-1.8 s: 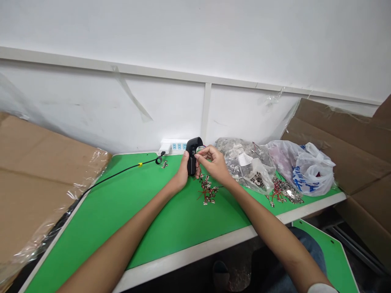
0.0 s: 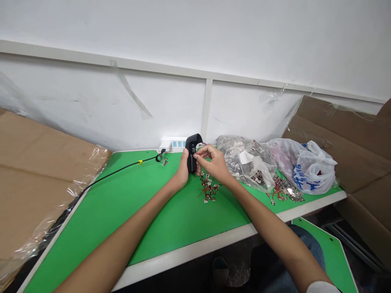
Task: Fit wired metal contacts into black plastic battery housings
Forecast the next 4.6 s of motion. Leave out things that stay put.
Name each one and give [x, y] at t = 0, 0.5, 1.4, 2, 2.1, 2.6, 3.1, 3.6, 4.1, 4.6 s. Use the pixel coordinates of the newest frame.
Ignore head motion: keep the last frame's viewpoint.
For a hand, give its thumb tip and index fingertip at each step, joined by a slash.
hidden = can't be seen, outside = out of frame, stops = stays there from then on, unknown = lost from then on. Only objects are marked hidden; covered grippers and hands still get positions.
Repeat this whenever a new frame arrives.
left hand: [186, 148]/[203, 162] [186, 149]/[201, 161] [185, 148]/[202, 161] [187, 149]/[199, 161] [189, 150]/[199, 158] [190, 149]/[198, 155] [187, 149]/[194, 153] stops

